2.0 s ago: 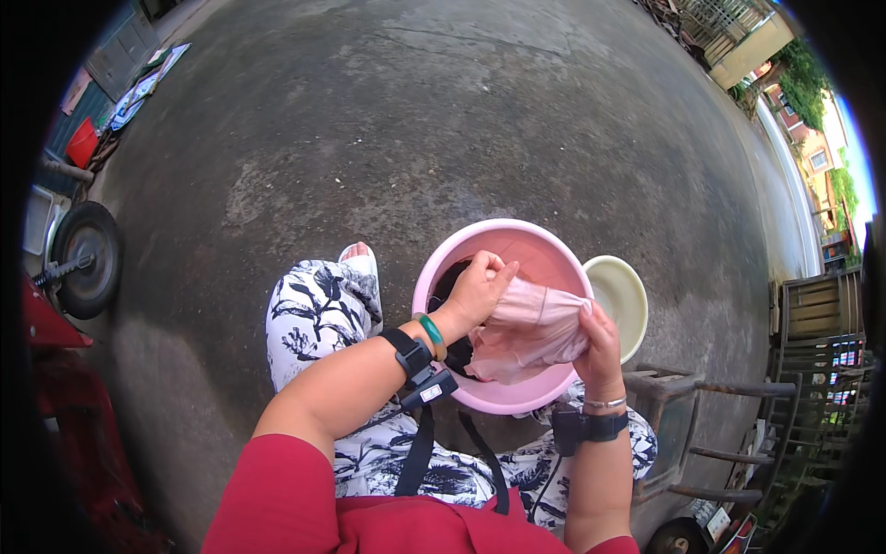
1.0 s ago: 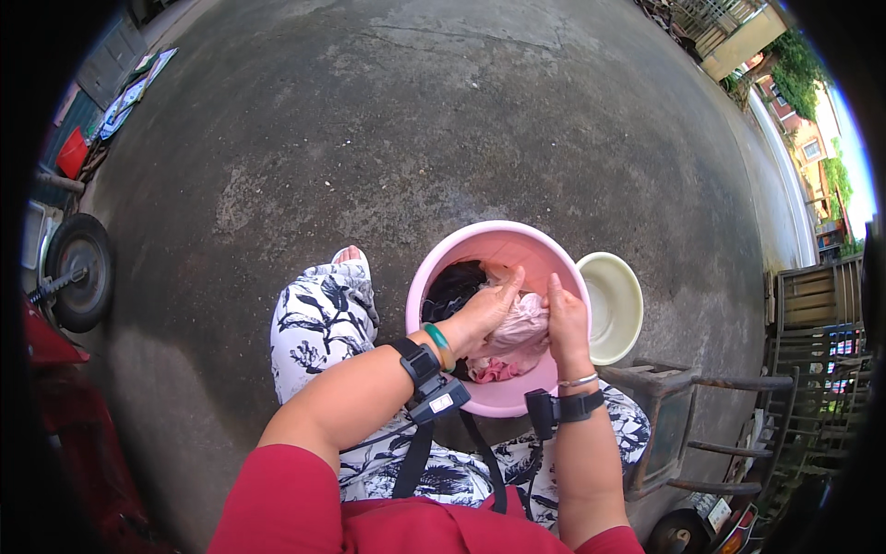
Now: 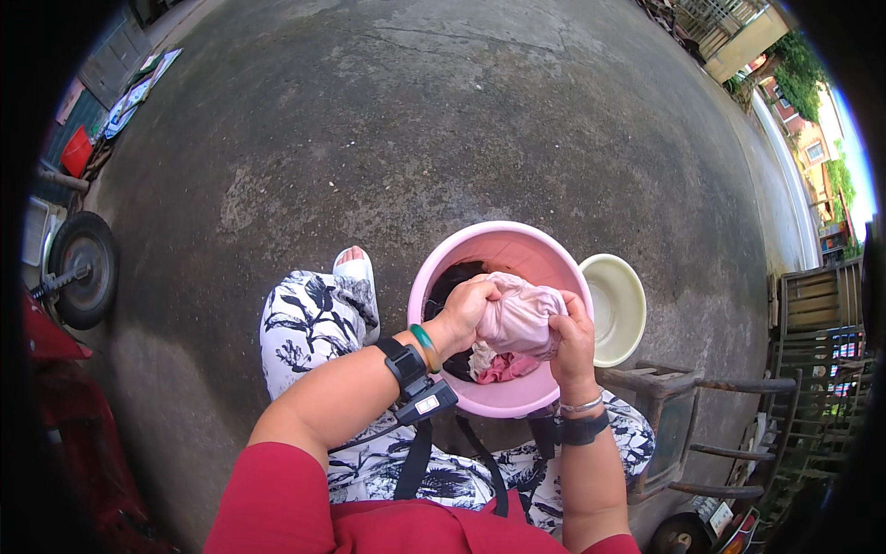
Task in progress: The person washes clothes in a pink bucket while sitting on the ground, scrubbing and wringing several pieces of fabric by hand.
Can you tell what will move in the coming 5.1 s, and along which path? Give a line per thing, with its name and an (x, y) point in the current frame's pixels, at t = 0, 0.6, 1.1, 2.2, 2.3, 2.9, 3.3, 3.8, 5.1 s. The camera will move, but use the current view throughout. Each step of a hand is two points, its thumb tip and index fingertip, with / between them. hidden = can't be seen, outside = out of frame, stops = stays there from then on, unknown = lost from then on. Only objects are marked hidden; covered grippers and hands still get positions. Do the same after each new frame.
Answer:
light pink underwear: (521, 314) (502, 348) (512, 329) (485, 342) (488, 342) (493, 337) (500, 336) (516, 335) (510, 327)
left hand: (502, 291)/(518, 284) (518, 305)/(526, 317) (507, 297)/(517, 307) (484, 315)/(486, 321) (486, 316)/(488, 321) (505, 306)/(510, 315) (508, 302)/(520, 310) (522, 300)/(535, 307) (500, 270)/(514, 288)
right hand: (550, 312)/(548, 297) (511, 294)/(517, 314) (564, 292)/(561, 317) (512, 362)/(512, 359) (513, 363)/(512, 360) (601, 357)/(603, 350) (537, 352)/(536, 342) (553, 317)/(542, 310) (529, 304)/(522, 309)

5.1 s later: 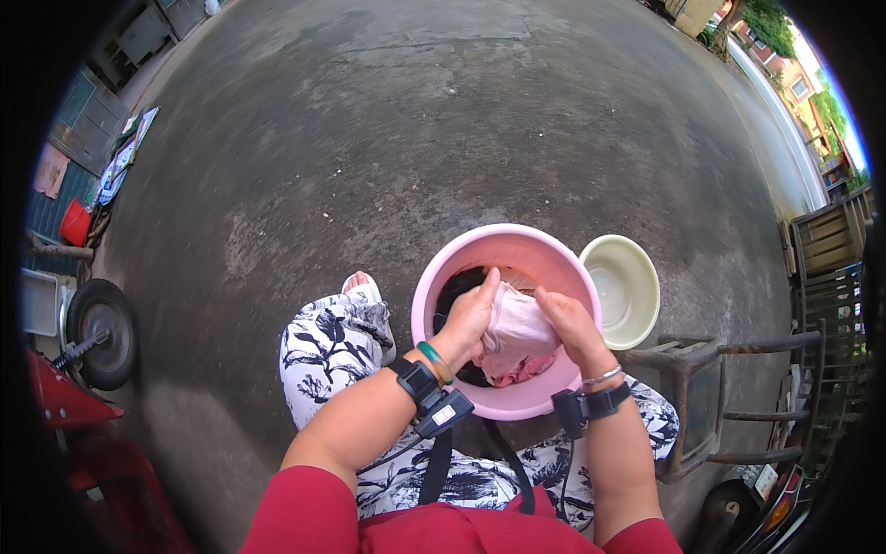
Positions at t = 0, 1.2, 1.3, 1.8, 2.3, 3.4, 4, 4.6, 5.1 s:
light pink underwear: (518, 328) (505, 318) (490, 314) (490, 301) (513, 323) (520, 340) (549, 310) (522, 335) (552, 337)
left hand: (498, 273)/(516, 289) (494, 265)/(505, 294) (492, 279)/(504, 303) (502, 293)/(513, 309) (488, 273)/(508, 293) (534, 340)/(536, 304) (481, 284)/(490, 277) (529, 315)/(512, 322) (534, 332)/(524, 342)
right hand: (533, 302)/(528, 308) (499, 324)/(511, 318) (485, 318)/(498, 324) (497, 302)/(501, 319) (526, 299)/(532, 297) (549, 326)/(539, 315) (611, 310)/(618, 277) (525, 347)/(534, 312) (606, 310)/(599, 313)

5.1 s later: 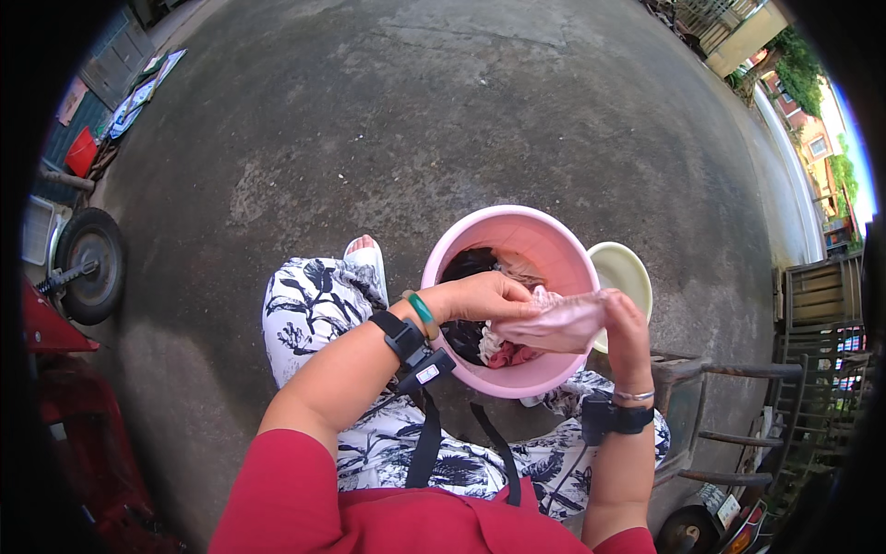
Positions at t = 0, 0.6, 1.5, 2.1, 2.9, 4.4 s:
light pink underwear: (556, 323) (537, 281) (542, 301) (524, 298) (551, 324) (495, 327)
left hand: (540, 314)/(528, 324) (544, 284)/(549, 238) (513, 277)/(523, 252) (507, 262)/(513, 265) (527, 359)/(541, 336) (497, 312)/(501, 313)
right hand: (613, 303)/(605, 306) (539, 314)/(530, 297) (585, 320)/(592, 292) (566, 338)/(562, 332) (587, 292)/(569, 289) (539, 356)/(543, 351)

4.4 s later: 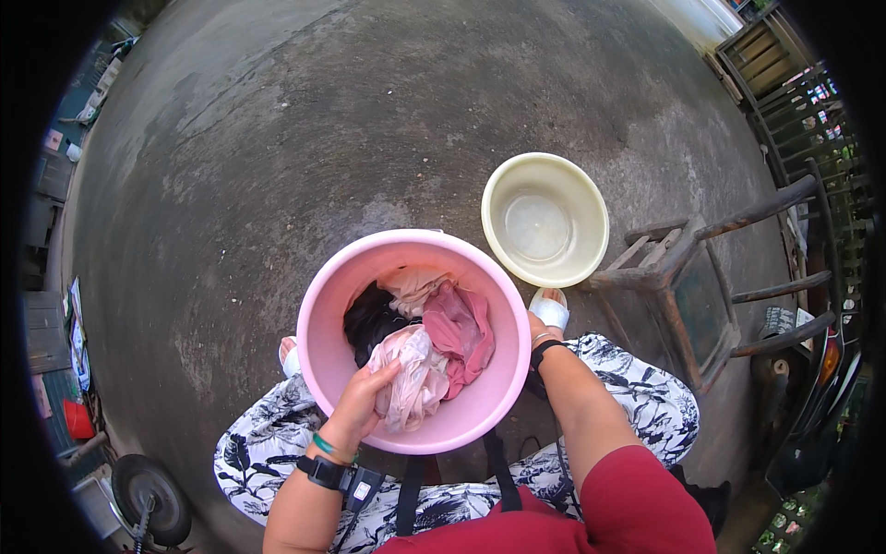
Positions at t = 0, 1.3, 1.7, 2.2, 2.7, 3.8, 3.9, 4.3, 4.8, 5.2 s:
light pink underwear: (408, 377) (400, 383) (418, 374) (415, 381) (414, 388) (441, 348) (449, 342) (396, 388) (428, 374) (407, 383)
left hand: (397, 365)/(410, 354) (370, 331)/(424, 333) (380, 340)/(424, 338) (391, 314)/(414, 331) (402, 325)/(428, 327) (434, 364)/(441, 358) (450, 377)/(447, 359) (366, 318)/(400, 336) (413, 328)/(437, 338) (383, 317)/(406, 311)
right hand: (511, 321)/(514, 311) (417, 392)/(407, 379) (432, 295)/(407, 315) (364, 341)/(385, 336) (381, 327)/(404, 330) (443, 250)/(443, 288) (454, 247)/(452, 281) (380, 347)/(402, 358) (384, 306)/(413, 321) (406, 354)/(404, 331)

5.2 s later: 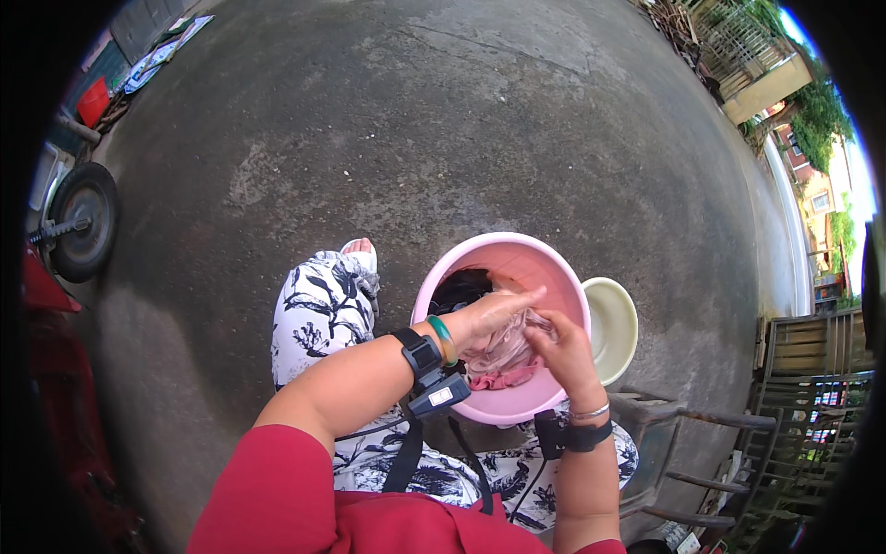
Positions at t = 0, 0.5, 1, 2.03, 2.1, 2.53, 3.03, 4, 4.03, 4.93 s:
light pink underwear: (504, 346) (549, 327) (526, 330) (496, 365) (485, 375) (502, 350) (555, 336) (501, 357) (508, 354) (541, 318)
left hand: (542, 296)/(537, 305) (524, 349)/(517, 312) (526, 293)/(524, 284) (521, 295)/(522, 320) (518, 298)/(519, 324) (541, 277)/(533, 295) (544, 312)/(539, 304) (523, 303)/(533, 323) (528, 301)/(537, 321) (526, 332)/(527, 310)
right hand: (531, 327)/(537, 314) (584, 315)/(579, 316) (555, 347)/(571, 343) (513, 303)/(516, 322) (506, 307)/(509, 324) (512, 337)/(510, 334) (600, 324)/(600, 297) (523, 300)/(525, 314) (531, 297)/(533, 312) (568, 331)/(565, 307)

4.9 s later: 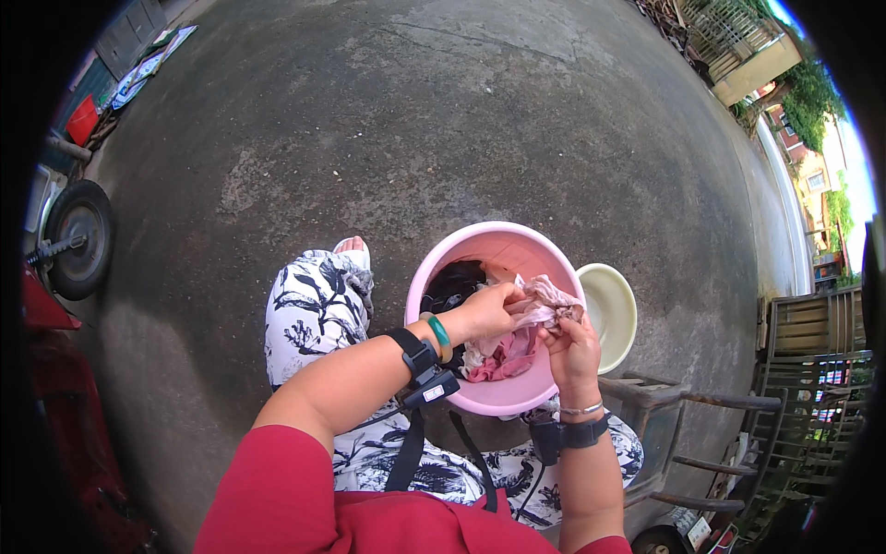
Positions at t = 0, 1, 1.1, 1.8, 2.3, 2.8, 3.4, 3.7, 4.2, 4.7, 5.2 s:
light pink underwear: (537, 307) (535, 310) (532, 300) (505, 325) (494, 320) (521, 294) (518, 319) (514, 310) (536, 305) (537, 305) (527, 308)
left hand: (522, 323)/(522, 300) (455, 259)/(454, 252) (453, 248)/(453, 241) (444, 237)/(454, 235) (456, 222)/(471, 224) (528, 255)/(528, 243) (504, 243)/(509, 245) (501, 240)/(507, 244) (509, 265)/(505, 273) (531, 277)/(540, 293) (520, 297)/(516, 309)
right hand: (565, 320)/(561, 295) (618, 339)/(612, 329) (618, 340)/(614, 327) (576, 380)/(583, 368) (538, 390)/(545, 371) (548, 287)/(547, 268) (472, 319)/(473, 299) (474, 299)/(473, 297) (564, 291)/(549, 287) (524, 317)/(551, 294) (522, 290)/(517, 296)

